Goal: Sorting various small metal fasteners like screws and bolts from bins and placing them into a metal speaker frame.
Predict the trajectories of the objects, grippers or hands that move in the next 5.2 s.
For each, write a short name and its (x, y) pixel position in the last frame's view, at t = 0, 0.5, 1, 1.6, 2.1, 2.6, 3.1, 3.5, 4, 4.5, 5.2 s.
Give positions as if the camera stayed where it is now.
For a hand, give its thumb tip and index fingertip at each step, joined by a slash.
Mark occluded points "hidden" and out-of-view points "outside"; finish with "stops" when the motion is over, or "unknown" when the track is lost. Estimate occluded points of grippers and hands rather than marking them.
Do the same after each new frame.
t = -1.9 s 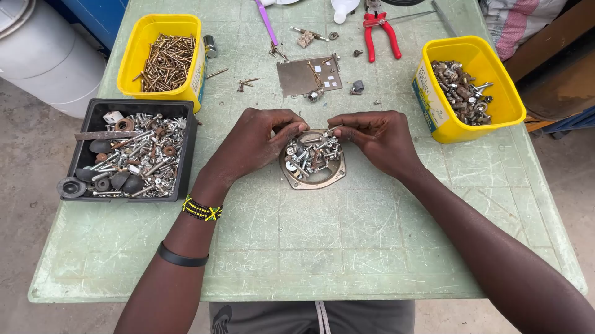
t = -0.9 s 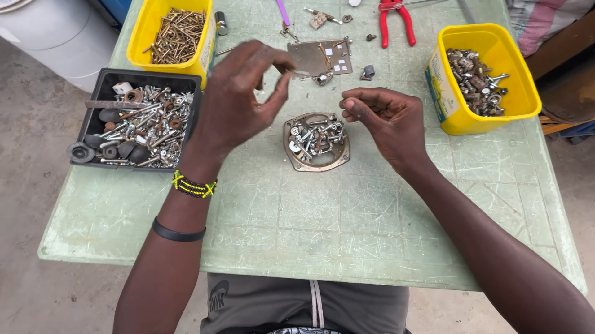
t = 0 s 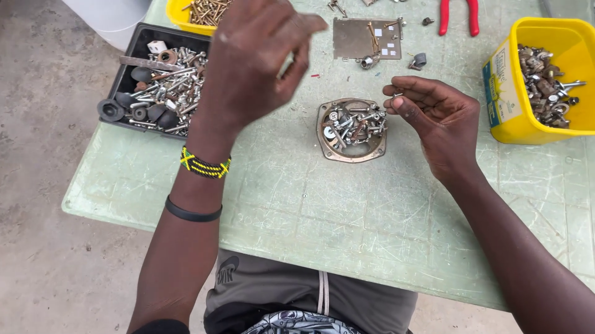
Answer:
left hand: (302, 36)/(321, 23) (402, 95)/(396, 89) (373, 77)/(386, 65) (188, 26)/(176, 27) (386, 98)/(381, 81) (345, 68)/(349, 63) (195, 39)/(200, 31) (309, 56)/(310, 53) (330, 65)/(344, 67) (322, 66)/(336, 66) (324, 64)/(334, 63)
right hand: (393, 102)/(394, 81) (388, 106)/(397, 84) (386, 108)/(399, 75) (390, 103)/(394, 98) (397, 101)/(394, 88) (400, 96)/(386, 83) (380, 121)/(366, 108) (382, 120)/(381, 111) (383, 120)/(376, 110) (385, 122)/(380, 114) (384, 103)/(383, 92)

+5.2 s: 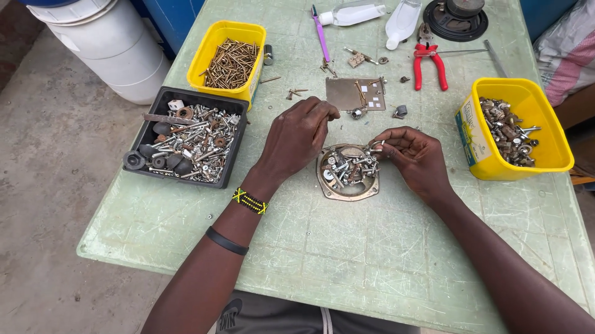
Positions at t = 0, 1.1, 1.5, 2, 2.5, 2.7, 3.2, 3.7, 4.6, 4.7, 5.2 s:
metal washer: hidden hidden hidden hidden (369, 145) (374, 135) (378, 134) (372, 142) (381, 141) hidden hidden
thin silver screw: hidden hidden hidden hidden (381, 141) (386, 132) (390, 132) (386, 137) (392, 137) hidden hidden
left hand: (326, 116)/(335, 115) (329, 125)/(339, 125) (331, 126)/(341, 126) (327, 131)/(345, 128) (320, 117)/(335, 114) (325, 112)/(335, 106) (372, 137)/(375, 124) (343, 135)/(359, 130) (355, 129)/(372, 121) (364, 133)/(387, 128) (377, 138)/(387, 139)
right hand: (378, 146)/(377, 137) (378, 158)/(368, 140) (380, 149)/(373, 139) (373, 156)/(365, 143) (377, 146)/(374, 137) (381, 138)/(378, 128) (384, 139)/(381, 127) (381, 149)/(378, 131) (388, 146)/(386, 129) stops

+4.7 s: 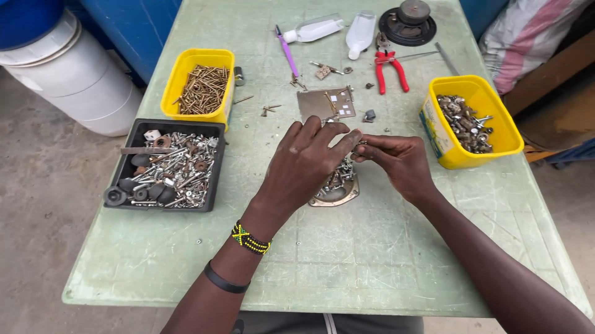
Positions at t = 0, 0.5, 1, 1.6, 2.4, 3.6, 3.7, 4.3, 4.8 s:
metal washer: hidden hidden hidden (363, 144) (356, 150) (354, 140) (354, 142) (348, 149) (337, 138)
left hand: (336, 141)/(355, 133) (347, 144)/(357, 143) (230, 107)/(230, 103) (180, 113)/(198, 106) (340, 149)/(337, 130) (355, 141)/(346, 134) (350, 143)/(352, 136) (342, 148)/(342, 142) (334, 136)/(333, 130)
right hand: (361, 150)/(358, 135) (359, 150)/(354, 136) (363, 144)/(359, 131) (365, 145)/(361, 133) (357, 148)/(351, 137) (366, 146)/(355, 129) (364, 144)/(353, 129) (358, 149)/(346, 133) (362, 143)/(352, 127)

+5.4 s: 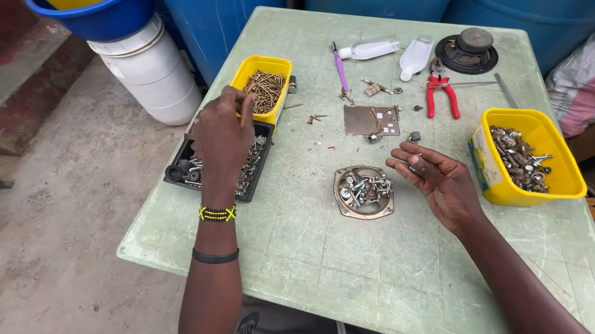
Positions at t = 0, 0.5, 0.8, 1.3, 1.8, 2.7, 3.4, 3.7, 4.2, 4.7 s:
left hand: (252, 95)/(244, 102) (397, 173)/(417, 164) (400, 168)/(402, 163) (269, 113)/(268, 111) (242, 125)/(253, 127) (394, 170)/(397, 162) (281, 116)/(291, 109) (340, 142)/(356, 144) stops
right hand: (411, 159)/(403, 143) (405, 171)/(400, 152) (402, 174)/(405, 141) (428, 160)/(426, 136) (421, 155)/(414, 146) (400, 172)/(394, 149) (388, 204)/(379, 174) (397, 190)/(388, 173) (390, 198)/(384, 172) (391, 191)/(384, 175)

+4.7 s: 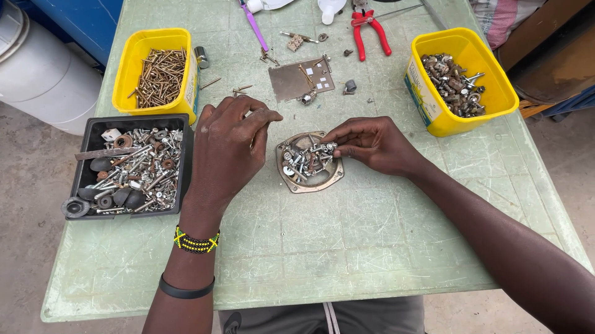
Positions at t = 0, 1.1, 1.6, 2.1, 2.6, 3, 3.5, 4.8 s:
slim grey screw: hidden hidden (265, 145) (272, 132) (280, 117) (284, 128) hidden (284, 122)
left hand: (263, 119)/(279, 119) (295, 131)/(301, 131) (265, 136)/(275, 133) (266, 152)/(267, 148) (280, 116)/(279, 115) (310, 139)/(314, 132) (314, 135)/(322, 133) (311, 136)/(314, 126)
right hand: (334, 153)/(323, 138) (333, 138)/(320, 126) (334, 141)/(319, 125) (333, 150)/(324, 132) (334, 143)/(324, 128) (330, 136)/(317, 127) (323, 132)/(312, 130) (313, 137)/(309, 129)

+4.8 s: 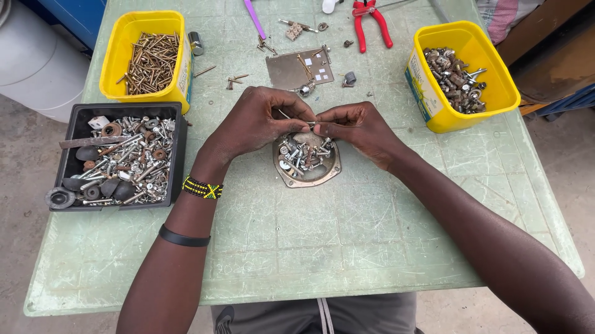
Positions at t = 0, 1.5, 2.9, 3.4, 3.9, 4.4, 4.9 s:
short steel bolt: (317, 123) (319, 120) (344, 106) (342, 118) (343, 123) (334, 120) hidden
left hand: (311, 129)/(315, 119) (300, 101)/(298, 89) (155, 86)/(157, 70) (149, 100)/(134, 100) (242, 94)/(240, 88) (330, 122)/(321, 118) (139, 114)/(132, 112)
right hand: (313, 130)/(309, 122) (321, 117)/(315, 106) (347, 104)/(335, 91) (345, 111)/(329, 108) (342, 112)/(342, 117) (344, 107)/(351, 121) (350, 95)/(354, 107)

